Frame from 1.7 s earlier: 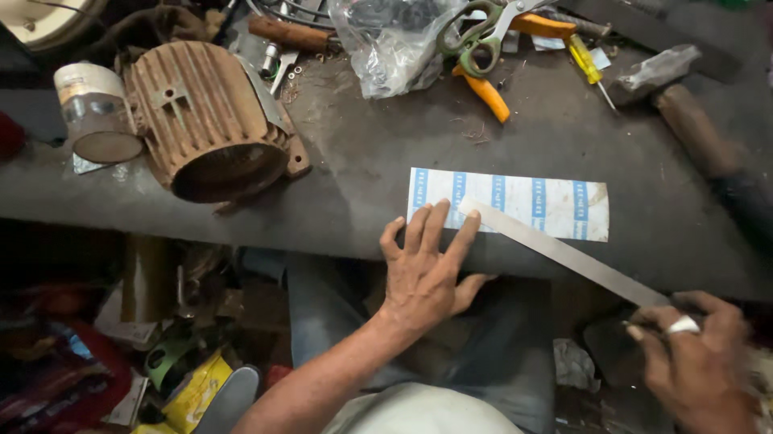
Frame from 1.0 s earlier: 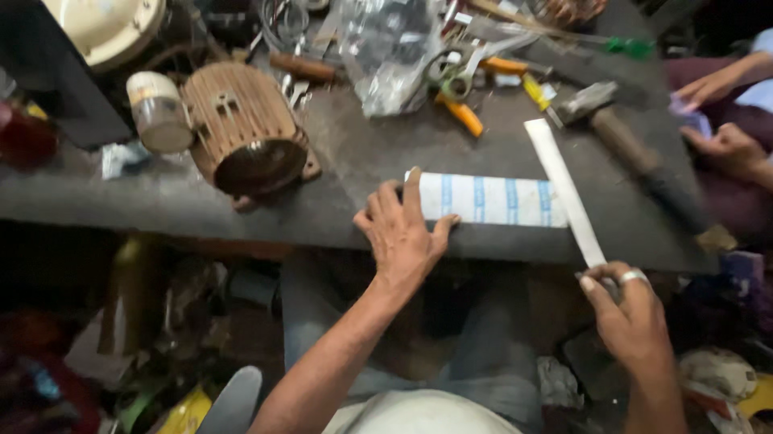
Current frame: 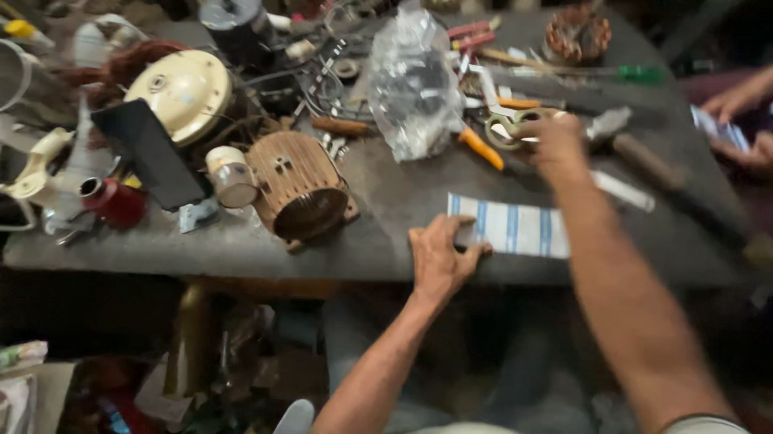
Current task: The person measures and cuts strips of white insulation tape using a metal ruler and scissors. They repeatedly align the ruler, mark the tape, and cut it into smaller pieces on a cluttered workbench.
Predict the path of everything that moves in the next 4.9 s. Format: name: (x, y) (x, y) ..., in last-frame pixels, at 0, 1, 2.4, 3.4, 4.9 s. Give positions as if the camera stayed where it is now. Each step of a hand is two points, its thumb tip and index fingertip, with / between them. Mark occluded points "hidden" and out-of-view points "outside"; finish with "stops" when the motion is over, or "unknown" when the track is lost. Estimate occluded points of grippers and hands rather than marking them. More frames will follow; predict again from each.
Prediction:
steel ruler: (592, 177) (592, 177) (592, 177) (592, 177) (540, 148)
green-handled scissors: (501, 115) (552, 337) (540, 286) (543, 276) (544, 176)
long white and blue insulation strip: (510, 228) (545, 215) (541, 222) (554, 228) (554, 228)
square white and blue insulation piece: hidden hidden hidden (491, 218) (478, 236)
left hand: (487, 246)/(470, 222) (517, 228)/(506, 204) (517, 232)/(502, 206) (516, 238)/(502, 212) (470, 262)/(468, 215)
right hand: (521, 138)/(525, 124) (522, 361)/(510, 354) (498, 319)/(496, 319) (499, 301)/(504, 307) (557, 169)/(570, 151)

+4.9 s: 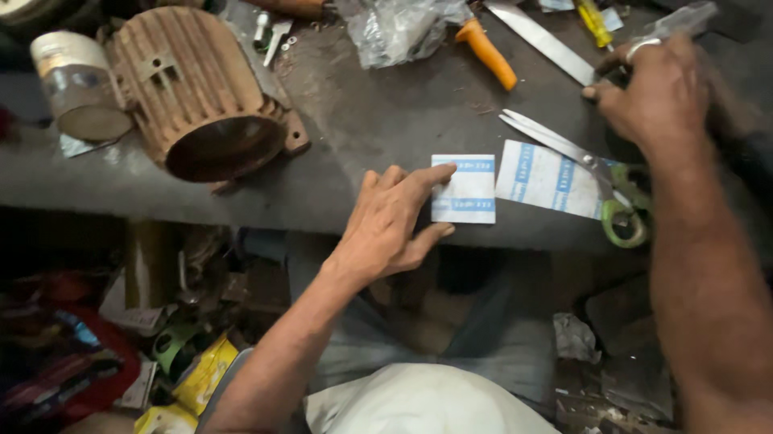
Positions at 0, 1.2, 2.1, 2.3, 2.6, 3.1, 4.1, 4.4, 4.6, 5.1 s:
steel ruler: (574, 65) (489, 206) (468, 208) (483, 197) (493, 199) (509, 195) (497, 183) (497, 185) (498, 187) (485, 182)
square white and blue insulation piece: (464, 188) (430, 189) stops
small dark metal marking tool: hidden hidden hidden hidden hidden (590, 208) (579, 208) (584, 212) (585, 213) (458, 183)
left hand: (446, 232)/(450, 169) (429, 228)/(429, 206) (425, 234)/(433, 199) (418, 239)/(429, 203) (423, 247)/(437, 211) (431, 245)/(444, 209) (433, 240)/(437, 205) (433, 241)/(437, 205) (431, 244)/(437, 207) (429, 247)/(436, 208)
right hand: (589, 93)/(613, 65) (628, 139)/(644, 121) (502, 227)/(498, 223) (541, 211)/(542, 213) (576, 208)/(583, 209) (608, 213)/(613, 212) (597, 218)/(605, 212) (599, 221)/(607, 215) (599, 219)/(607, 213) (469, 194)/(463, 181)

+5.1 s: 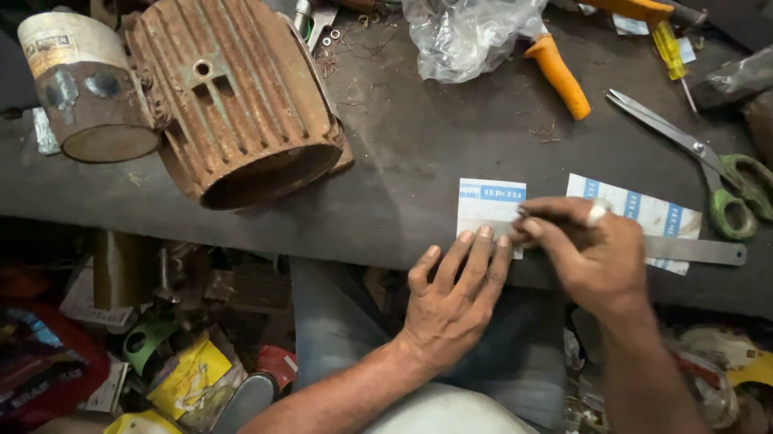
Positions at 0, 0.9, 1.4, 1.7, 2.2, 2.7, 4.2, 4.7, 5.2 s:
small dark metal marking tool: (531, 215) (509, 219) (509, 224) (508, 223) (550, 207) (533, 223) (512, 227) (510, 230) (506, 229)
left hand: (485, 281)/(503, 241) (487, 280)/(501, 247) (487, 281)/(498, 249) (487, 281)/(498, 251) (485, 287)/(499, 248) (485, 285)/(499, 249) (490, 287)/(499, 254) stops
right hand: (538, 225)/(532, 209) (497, 218)/(490, 209) (492, 222)/(486, 211) (491, 220)/(488, 208) (524, 204)/(523, 197) (521, 221)/(517, 211) (496, 226)/(490, 216) (492, 227)/(489, 216) (488, 224)/(485, 213)

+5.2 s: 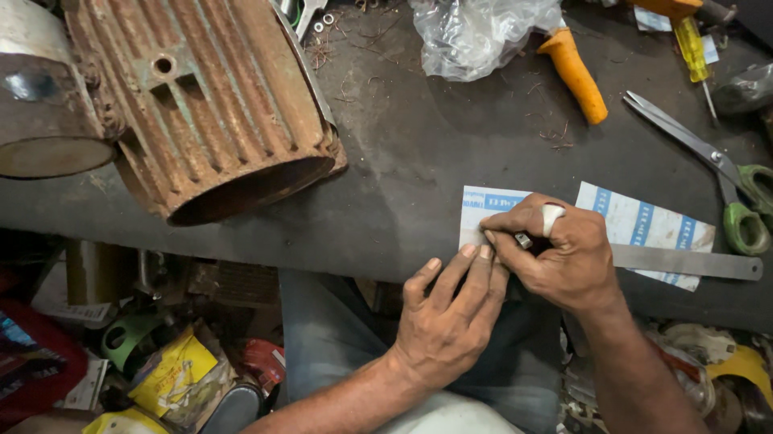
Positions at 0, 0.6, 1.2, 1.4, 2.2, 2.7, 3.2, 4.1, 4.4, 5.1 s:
small dark metal marking tool: (510, 236) (572, 222) (542, 240) (539, 241) (531, 241) (606, 210) (576, 244) (557, 242) (557, 243) (625, 270)
right hand: (491, 231)/(488, 219) (560, 218)/(555, 206) (514, 242)/(512, 226) (513, 238)/(512, 222) (509, 235)/(508, 225) (588, 208)/(585, 200) (550, 239)/(545, 225) (533, 239)/(528, 226) (530, 235)/(530, 222) (597, 249)/(600, 250)

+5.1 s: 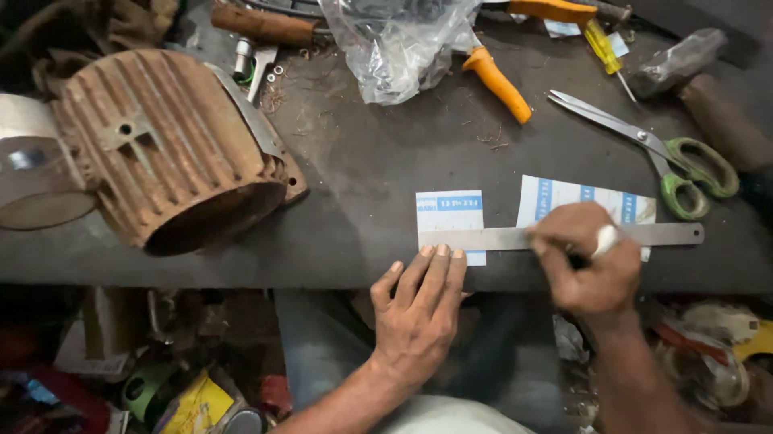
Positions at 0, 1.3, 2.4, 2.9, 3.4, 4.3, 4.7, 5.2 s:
steel ruler: (560, 237) (598, 173) hidden (433, 277) (438, 275) (442, 274) stops
square white and blue insulation piece: (451, 227) (466, 219) (453, 211) (460, 215) stops
small dark metal marking tool: (550, 241) (628, 173) (628, 173) (628, 173) (628, 173) (484, 225) (472, 229) (469, 225)
left hand: (458, 288)/(457, 255) (452, 265)/(444, 202) (441, 261)/(420, 216) (433, 248)/(426, 194) (439, 269)/(429, 208) stops
right hand: (538, 232)/(538, 231) (669, 240)/(702, 196) unknown

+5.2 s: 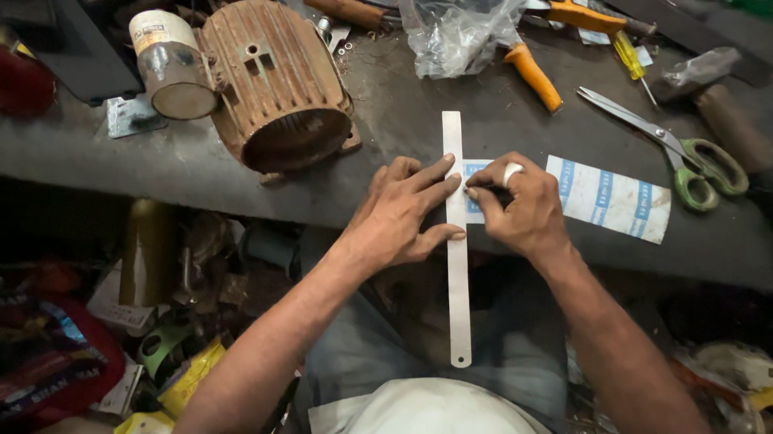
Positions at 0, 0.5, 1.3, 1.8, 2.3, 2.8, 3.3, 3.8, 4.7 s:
steel ruler: (457, 237) (454, 235) (455, 234) (457, 245) (467, 250) (466, 248) (461, 240) (465, 244) (474, 256)
small dark metal marking tool: (487, 190) (481, 188) (479, 215) (533, 199) (519, 204) (498, 193) (486, 152) (495, 223) (541, 211)
left hand: (460, 238)/(456, 179) (456, 234)/(453, 173) (451, 237)/(452, 176) (460, 246)/(459, 186) (470, 249)/(467, 188) (466, 247)/(466, 186) (463, 244)/(462, 182) (462, 243)/(462, 183) (478, 251)/(474, 188)
right hand: (477, 195)/(476, 185) (472, 179)/(471, 169) (473, 200)/(468, 192) (522, 204)/(524, 197) (503, 199)/(503, 191) (489, 188)/(485, 179) (476, 161)/(475, 154) (483, 202)/(481, 194) (526, 203)/(528, 195)

